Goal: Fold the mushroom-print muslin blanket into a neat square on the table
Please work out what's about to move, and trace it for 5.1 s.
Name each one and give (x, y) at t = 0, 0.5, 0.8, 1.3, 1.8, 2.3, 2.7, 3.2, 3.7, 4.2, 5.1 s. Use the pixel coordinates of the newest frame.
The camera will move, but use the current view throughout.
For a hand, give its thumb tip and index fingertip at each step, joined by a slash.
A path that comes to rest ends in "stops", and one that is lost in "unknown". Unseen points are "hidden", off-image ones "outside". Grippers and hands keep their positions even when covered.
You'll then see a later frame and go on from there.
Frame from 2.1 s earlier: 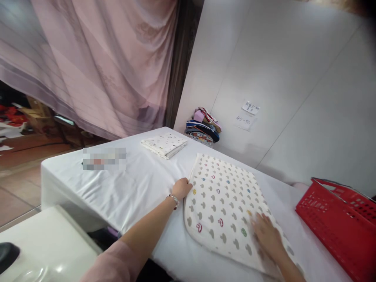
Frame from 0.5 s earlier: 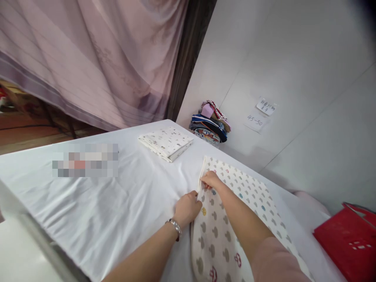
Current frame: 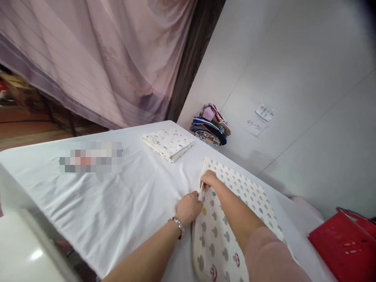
mushroom-print muslin blanket: (241, 208) (239, 207) (239, 209) (244, 220) (248, 230) (266, 259) (264, 255) (264, 253) (262, 247) (262, 248) (264, 252)
left hand: (197, 203)/(198, 199) (197, 203)/(198, 199) (197, 203)/(197, 198) (197, 203)/(198, 198) (202, 203)/(199, 197) (206, 243)/(199, 246) (198, 254)/(196, 257) (202, 253)/(197, 257) (201, 236)/(201, 247) (203, 237)/(201, 247) (204, 236)/(200, 247)
right hand: (203, 182)/(202, 183) (201, 180)/(201, 183) (201, 180)/(200, 181) (215, 234)/(210, 219) outside (220, 277)/(212, 250) outside/(202, 261) (212, 255)/(205, 246) (206, 245)/(206, 250) (208, 244)/(207, 251) (207, 247)/(208, 252)

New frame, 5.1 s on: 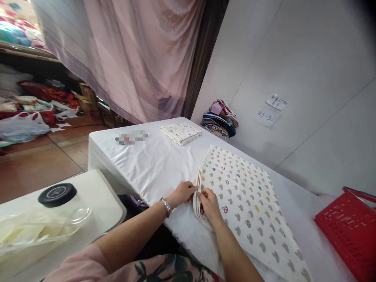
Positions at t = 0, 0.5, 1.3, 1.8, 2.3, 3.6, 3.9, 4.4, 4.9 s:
mushroom-print muslin blanket: (241, 200) (241, 199) (240, 200) (238, 198) (237, 196) (235, 189) (233, 186) (232, 183) (232, 183)
left hand: (198, 187)/(195, 193) (194, 189)/(195, 192) (195, 194)/(194, 186) (193, 191)/(195, 189) (196, 190)/(196, 190) (199, 183)/(194, 189) stops
right hand: (199, 193)/(200, 197) (198, 191)/(198, 195) (204, 192)/(202, 189) (202, 192)/(199, 189) (202, 194)/(199, 193) (201, 182)/(197, 179) (203, 173)/(199, 169) (219, 177)/(220, 172) (200, 171)/(202, 165)

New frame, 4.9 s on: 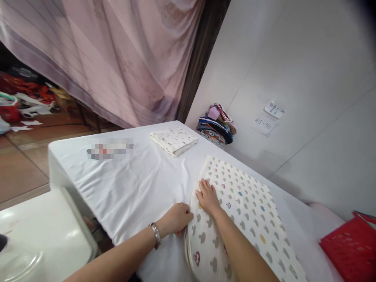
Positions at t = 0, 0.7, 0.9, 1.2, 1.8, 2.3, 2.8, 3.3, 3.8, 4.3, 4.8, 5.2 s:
mushroom-print muslin blanket: (237, 213) (238, 211) (238, 211) (238, 210) (238, 210) (238, 210) (237, 210) (234, 209) (230, 213) (233, 214) (231, 209) (234, 202)
left hand: (191, 216)/(188, 223) (200, 186)/(197, 187) (200, 188)/(196, 187) (199, 186)/(197, 182) (199, 185)/(197, 187) (198, 183)/(196, 182) (198, 183)/(196, 184) (199, 184)/(197, 181) (200, 181)/(197, 180) (199, 182)/(196, 181) stops
right hand: (197, 191)/(199, 182) (207, 191)/(206, 184) (207, 191)/(205, 185) (207, 191)/(205, 185) (207, 191)/(205, 185) (207, 191)/(205, 184) (203, 190)/(202, 181) (203, 189)/(201, 181) (279, 245)/(281, 239) (208, 196)/(210, 184) (256, 204)/(259, 199) (214, 170)/(214, 165)

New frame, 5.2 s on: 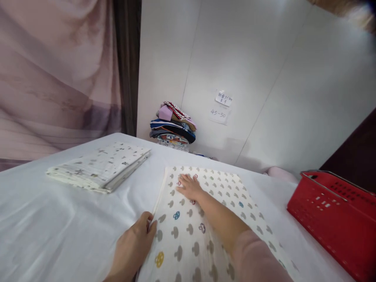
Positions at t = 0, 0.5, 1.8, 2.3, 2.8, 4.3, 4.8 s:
mushroom-print muslin blanket: (209, 223) (206, 219) (209, 239) (211, 239) (214, 228) outside (226, 270)
left hand: (153, 222)/(151, 224) (154, 222)/(151, 225) (160, 220)/(153, 218) (161, 240)/(149, 230) unknown
right hand: (177, 188)/(178, 178) (195, 177)/(196, 170) (306, 276)/(302, 261) outside outside unknown

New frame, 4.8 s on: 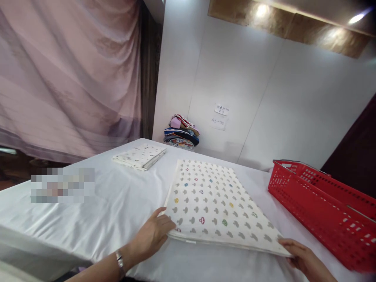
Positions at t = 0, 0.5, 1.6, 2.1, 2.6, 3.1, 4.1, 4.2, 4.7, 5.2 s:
mushroom-print muslin blanket: (210, 197) (208, 213) (201, 192) (200, 193) (200, 193) (200, 194) (199, 192) stops
left hand: (166, 230)/(177, 232) (150, 228)/(151, 233) (177, 167)/(177, 169) (177, 169)/(176, 170) (183, 167)/(178, 169) (182, 168)/(177, 170) (187, 175)/(187, 169) (183, 174)/(182, 168) (178, 169)/(178, 167) (178, 168)/(177, 167)
right hand: (283, 243)/(277, 242) (311, 260)/(291, 242) (235, 178)/(238, 182) (233, 178)/(234, 182) (233, 177)/(233, 179) (232, 177)/(232, 179) (212, 175)/(209, 174) stops

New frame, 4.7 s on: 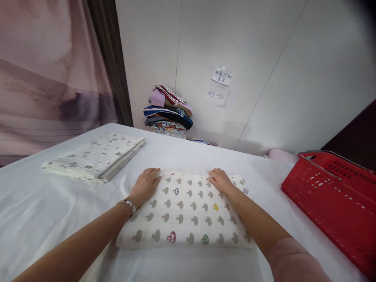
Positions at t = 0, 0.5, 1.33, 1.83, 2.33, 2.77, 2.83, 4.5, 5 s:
mushroom-print muslin blanket: (190, 206) (189, 206) (190, 208) (185, 214) (206, 224) (204, 218) (204, 217) (207, 236) (218, 250)
left hand: (160, 177)/(161, 171) (159, 175)/(159, 171) (171, 173)/(167, 171) unknown
right hand: (208, 178)/(208, 176) (209, 174)/(209, 176) (231, 183)/(232, 176) (255, 219)/(256, 206) (236, 180)/(240, 172) (220, 173)/(220, 166) (214, 169)/(214, 162) unknown

